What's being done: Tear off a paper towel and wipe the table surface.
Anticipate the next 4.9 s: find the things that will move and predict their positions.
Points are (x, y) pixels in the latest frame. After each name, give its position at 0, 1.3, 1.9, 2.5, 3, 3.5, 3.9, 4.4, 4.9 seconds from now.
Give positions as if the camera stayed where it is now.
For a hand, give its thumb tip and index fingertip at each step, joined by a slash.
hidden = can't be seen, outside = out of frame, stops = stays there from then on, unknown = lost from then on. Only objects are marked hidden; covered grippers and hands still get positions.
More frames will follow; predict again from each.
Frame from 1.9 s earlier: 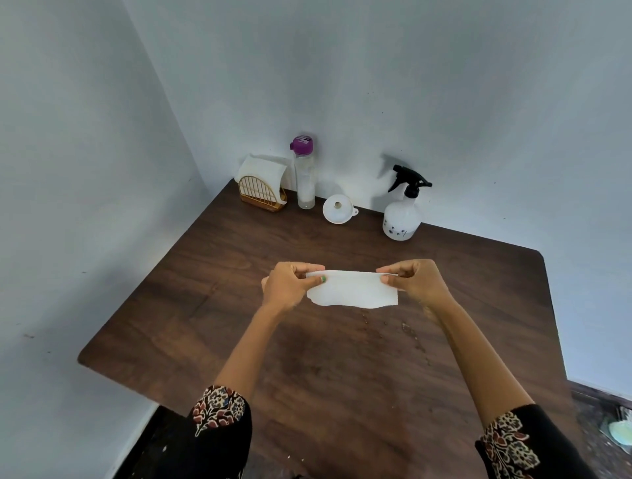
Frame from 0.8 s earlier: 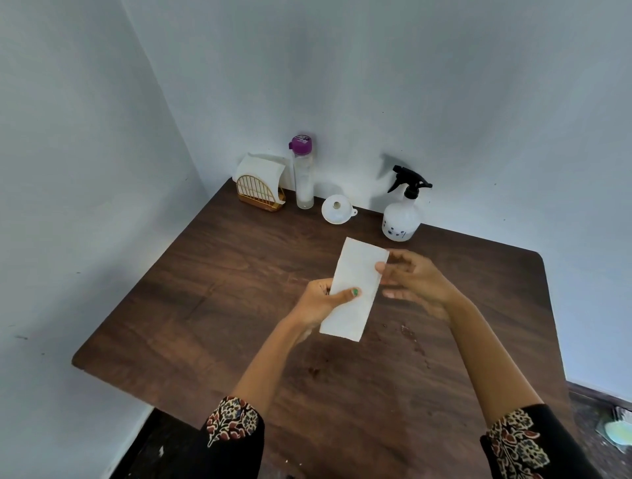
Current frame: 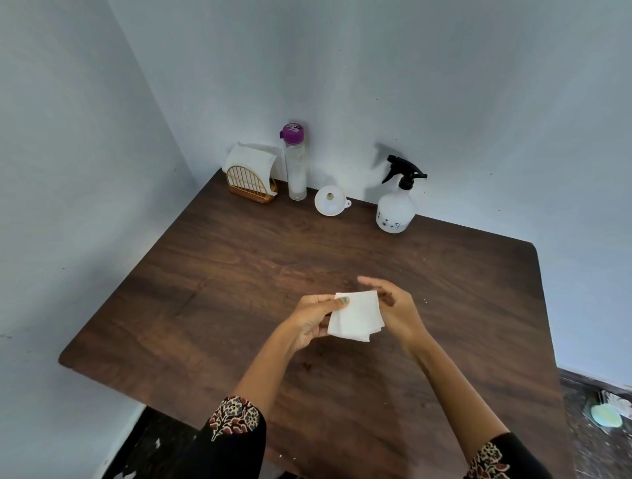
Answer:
white paper towel: (357, 315) (322, 270) (397, 268) (409, 286) (297, 409) (422, 316) (312, 429) (363, 340) (359, 331)
left hand: (348, 301)/(347, 301) (244, 308)/(243, 294) (247, 308)/(246, 296) (254, 311)/(252, 296) (257, 312)/(252, 297) (259, 311)/(252, 296) (261, 312)/(252, 296) (358, 322)/(366, 323) (349, 325)/(353, 322)
right hand: (364, 298)/(356, 281) (325, 284)/(323, 279) (380, 274)/(380, 265) (401, 297)/(398, 285) (306, 419)/(293, 412) (418, 327)/(415, 305) (322, 444)/(305, 436) (369, 337)/(355, 331) (361, 340)/(357, 330)

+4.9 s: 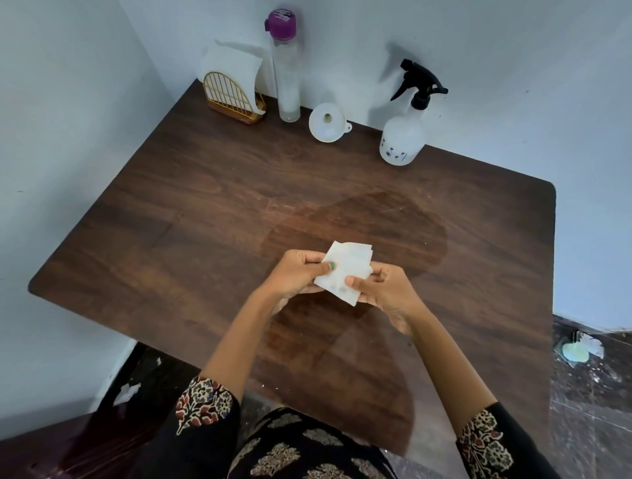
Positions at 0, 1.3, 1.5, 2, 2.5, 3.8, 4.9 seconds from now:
white paper towel: (345, 271) (400, 257) (456, 214) (399, 200) (265, 271) (343, 237) (359, 245)
left hand: (334, 264)/(339, 262) (296, 246)/(293, 236) (256, 234)/(245, 215) (242, 231)/(240, 211) (241, 231)/(238, 209) (242, 230)/(238, 209) (246, 238)/(237, 214)
right hand: (346, 280)/(343, 270) (405, 255)/(397, 247) (465, 230)/(462, 208) (362, 206)/(399, 195) (268, 305)/(271, 261) (345, 245)/(340, 252) (337, 255)/(341, 247)

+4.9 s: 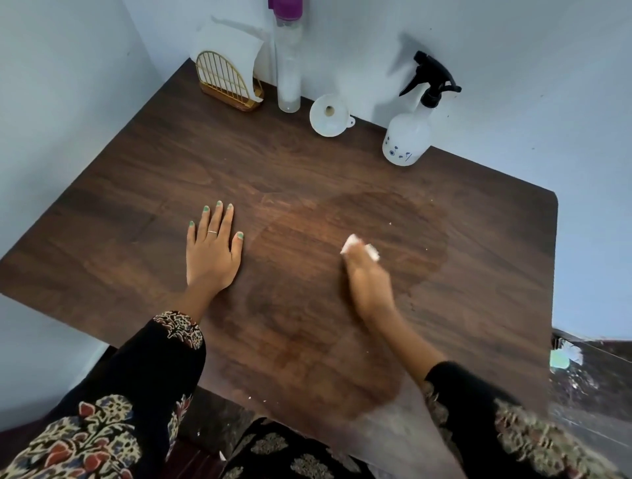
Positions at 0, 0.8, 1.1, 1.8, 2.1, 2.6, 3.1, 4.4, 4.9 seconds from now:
white paper towel: (358, 248) (352, 302) (358, 318) (333, 322) (397, 221) (293, 330) (392, 218) (387, 265) (269, 392)
left hand: (237, 234)/(227, 208) (242, 248)/(227, 221) (246, 259)/(228, 230) (247, 264)/(228, 236) (247, 265)/(228, 237) (246, 264)/(228, 237) (247, 264)/(228, 237) (248, 267)/(229, 241) (252, 268)/(237, 242)
right hand: (335, 258)/(339, 249) (332, 314)/(332, 302) (355, 341)/(344, 318) (337, 331)/(324, 334) (389, 225)/(383, 225) (283, 351)/(281, 345) (408, 213)/(395, 206) (396, 283)/(385, 279) (275, 389)/(265, 386)

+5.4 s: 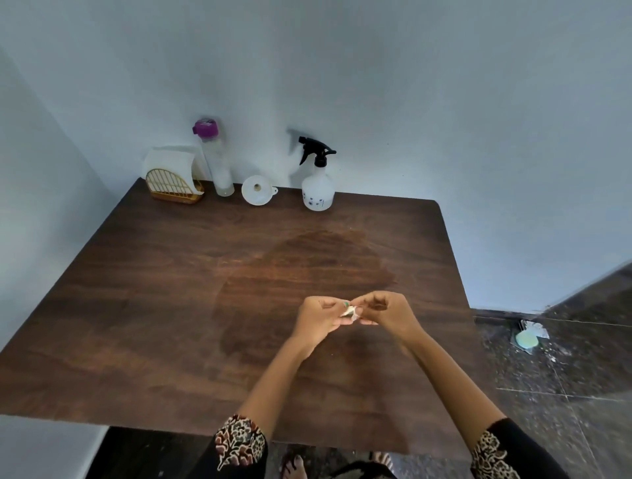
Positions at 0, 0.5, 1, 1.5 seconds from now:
white paper towel: (351, 312) (452, 302) (516, 309) (467, 317)
left hand: (345, 305)/(354, 309) (453, 301)/(450, 300) (516, 316)/(510, 311) (475, 324)/(465, 316)
right hand: (356, 312)/(354, 306) (451, 306)/(450, 297) (522, 307)/(520, 302) (512, 324)/(504, 316)

